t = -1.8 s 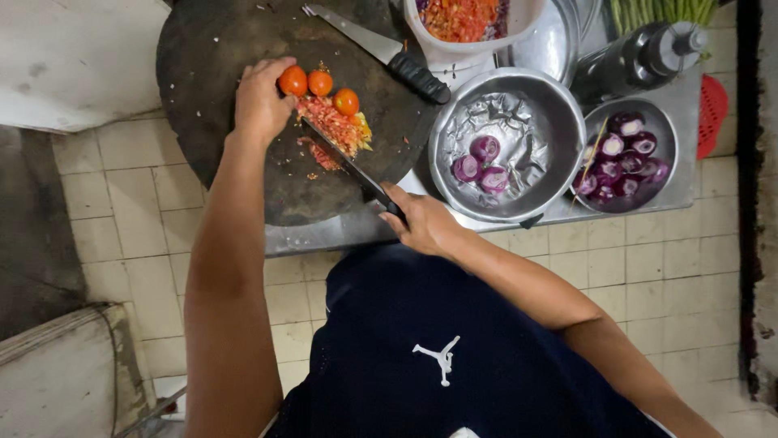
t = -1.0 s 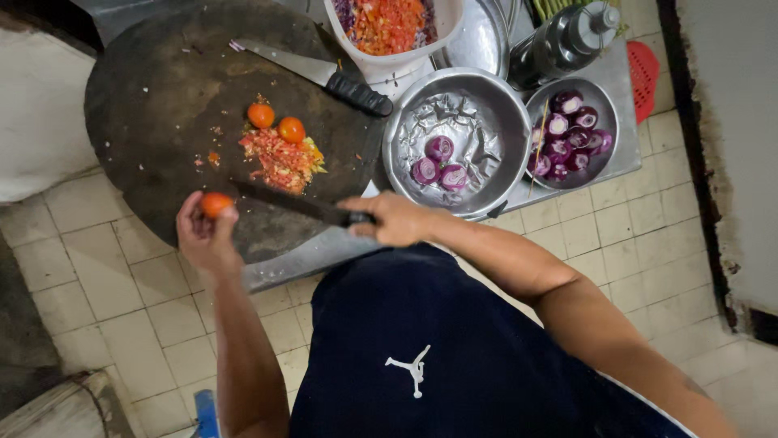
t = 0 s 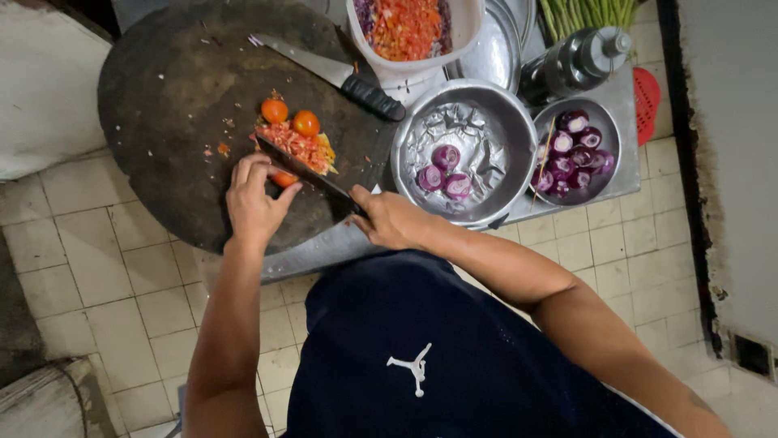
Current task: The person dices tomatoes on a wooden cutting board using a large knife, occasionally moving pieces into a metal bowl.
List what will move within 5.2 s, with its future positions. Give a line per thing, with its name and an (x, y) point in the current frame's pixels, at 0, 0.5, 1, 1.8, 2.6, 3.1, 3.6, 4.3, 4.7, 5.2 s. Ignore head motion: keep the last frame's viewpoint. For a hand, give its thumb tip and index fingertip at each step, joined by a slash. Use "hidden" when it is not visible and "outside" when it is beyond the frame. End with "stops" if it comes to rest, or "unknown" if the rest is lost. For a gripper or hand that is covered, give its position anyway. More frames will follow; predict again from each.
dark cleaver with black handle: (311, 175) (297, 186) (291, 189) (289, 194) (292, 202) (291, 208) (283, 210) (294, 188) (311, 163) (291, 174)
small red tomato: (283, 178) (280, 178) (280, 180) (278, 182) (280, 186) (278, 188) (278, 187) (275, 197) (289, 174) (288, 176)
left hand: (296, 186)/(273, 174) (290, 196)/(289, 185) (286, 199)/(288, 187) (284, 203)/(283, 195) (281, 212)/(283, 203) (279, 213)/(279, 205) (277, 215)/(278, 209) (273, 213)/(269, 201) (296, 200)/(277, 157) (293, 190)/(282, 172)
right hand: (351, 221)/(354, 201) (347, 222)/(311, 187) (347, 232)/(310, 198) (346, 229)/(309, 198) (346, 237)/(307, 205) (344, 240)/(303, 209) (341, 242)/(301, 214) (343, 228)/(313, 192) (349, 202)/(326, 159) (342, 219)/(313, 182)

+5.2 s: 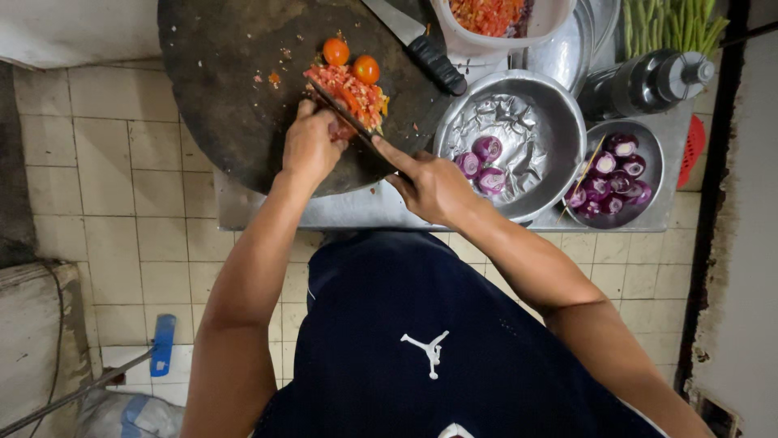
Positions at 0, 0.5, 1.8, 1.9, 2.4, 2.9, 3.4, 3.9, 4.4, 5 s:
dark cleaver with black handle: (355, 124) (351, 128) (344, 132) (344, 133) (342, 132) (414, 128) (375, 156) (369, 126) (359, 125) (354, 127)
small red tomato: (340, 128) (336, 130) (330, 140) hidden hidden hidden hidden hidden hidden hidden
red tomato half: (350, 100) (350, 100) (350, 100) (350, 100) (350, 100) (353, 90) (303, 78) (340, 113) (338, 115) (341, 121)
left hand: (341, 144)/(336, 122) (342, 142)/(331, 133) (332, 143)/(330, 137) (334, 145)/(329, 137) (325, 143)/(325, 137) (360, 102)/(348, 77) (306, 84)/(310, 79) (339, 129)/(346, 124) (339, 130)/(347, 127) (336, 132)/(343, 132)
right hand: (391, 184)/(377, 138) (386, 183)/(369, 136) (381, 190)/(366, 144) (378, 190)/(362, 142) (377, 191)/(367, 143) (413, 182)/(418, 173) (400, 197)/(404, 176) (388, 187)/(388, 140) (384, 189)/(377, 144) (377, 187)/(370, 138)

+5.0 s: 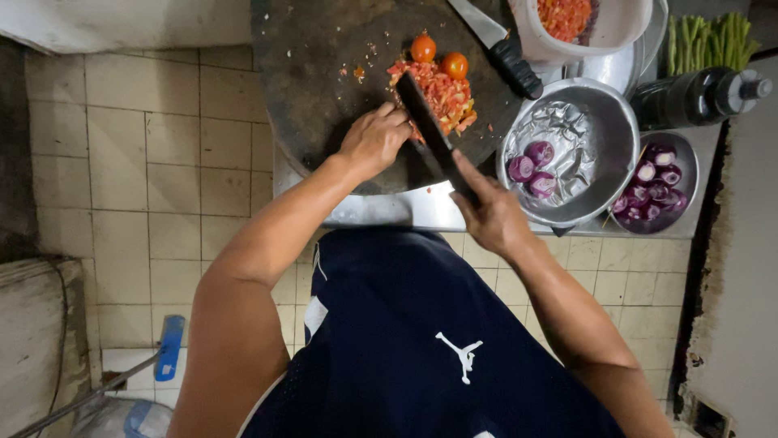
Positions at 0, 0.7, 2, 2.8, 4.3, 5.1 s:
dark cleaver with black handle: (434, 137) (475, 136) (451, 136) (492, 138) (542, 180) (497, 163)
pile of diced tomato: (440, 96) (440, 96) (440, 96) (446, 96) (471, 110) (445, 108)
small orange-red tomato: (423, 49) (423, 49) (423, 49) (423, 49) (423, 49) (496, 50)
small red tomato: (455, 66) (455, 66) (455, 66) (455, 66) (455, 66) (469, 48)
left hand: (397, 138)/(403, 138) (404, 132)/(438, 126) (418, 132)/(418, 103) (431, 113)/(436, 91) (458, 114)/(459, 84) (442, 55)/(425, 19)
right hand: (450, 199)/(452, 151) (471, 187)/(496, 150) (460, 192)/(469, 145) (489, 192)/(509, 156) (546, 215)/(548, 194) (510, 198)/(507, 176)

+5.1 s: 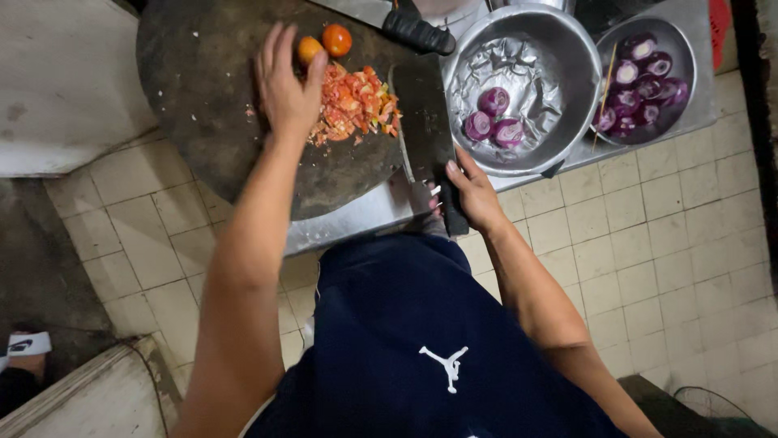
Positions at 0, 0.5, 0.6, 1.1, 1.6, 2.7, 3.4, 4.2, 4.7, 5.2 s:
dark cleaver with black handle: (427, 134) (383, 136) (384, 137) (370, 141) (405, 50) (332, 75) (343, 107) (369, 150) (363, 149) (342, 159)
pile of diced tomato: (353, 103) (354, 92) (354, 93) (336, 106) outside outside stops
small orange-red tomato: (310, 51) (275, 53) stops
left hand: (321, 57)/(290, 30) (382, 100)/(331, 60) (385, 102)/(336, 64) (277, 123)/(243, 97) (269, 144)/(235, 130) (262, 155)/(234, 134) (276, 125)/(277, 105) (320, 194)/(259, 135) (348, 144)/(281, 113) (355, 134)/(289, 108)
right hand: (450, 165)/(446, 141) (384, 168)/(388, 134) (379, 174)/(386, 134) (390, 174)/(384, 138) (442, 95)/(423, 66) (387, 102)/(377, 70) (389, 154)/(386, 117) (436, 186)/(427, 155) (393, 190)/(391, 151) (359, 210)/(355, 163)

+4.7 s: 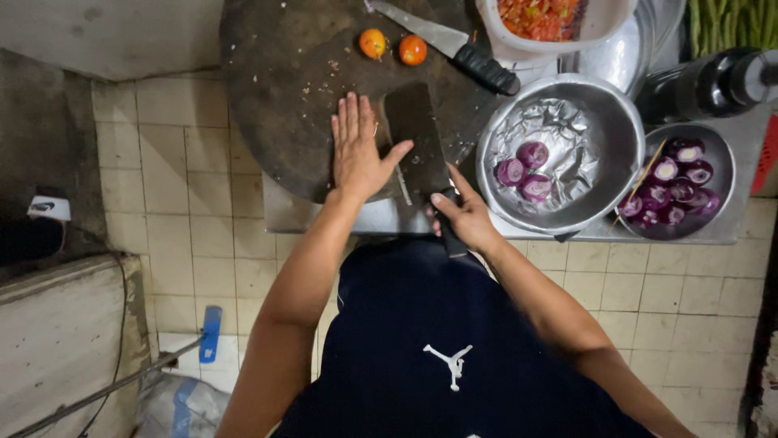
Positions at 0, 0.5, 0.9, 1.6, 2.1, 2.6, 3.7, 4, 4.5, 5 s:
dark cleaver with black handle: (419, 152) (398, 154) (408, 152) (409, 151) (407, 155) (573, 17) (400, 149) (408, 147) (389, 159) (537, 46)
left hand: (409, 143)/(359, 95) (420, 136)/(370, 93) (351, 145)/(314, 110) (374, 138)/(331, 95) (405, 124)/(362, 88) (345, 138)/(306, 105) (343, 136)/(333, 108) (344, 140)/(341, 114) (318, 128)/(317, 106) (311, 147)/(293, 127)
right hand: (434, 198)/(443, 162) (398, 205)/(407, 162) (430, 202)/(440, 156) (431, 201)/(439, 156) (413, 200)/(420, 155) (590, 68)/(563, 64) (438, 194)/(434, 152) (438, 193)/(439, 151) (426, 201)/(425, 162) (558, 103)/(530, 104)

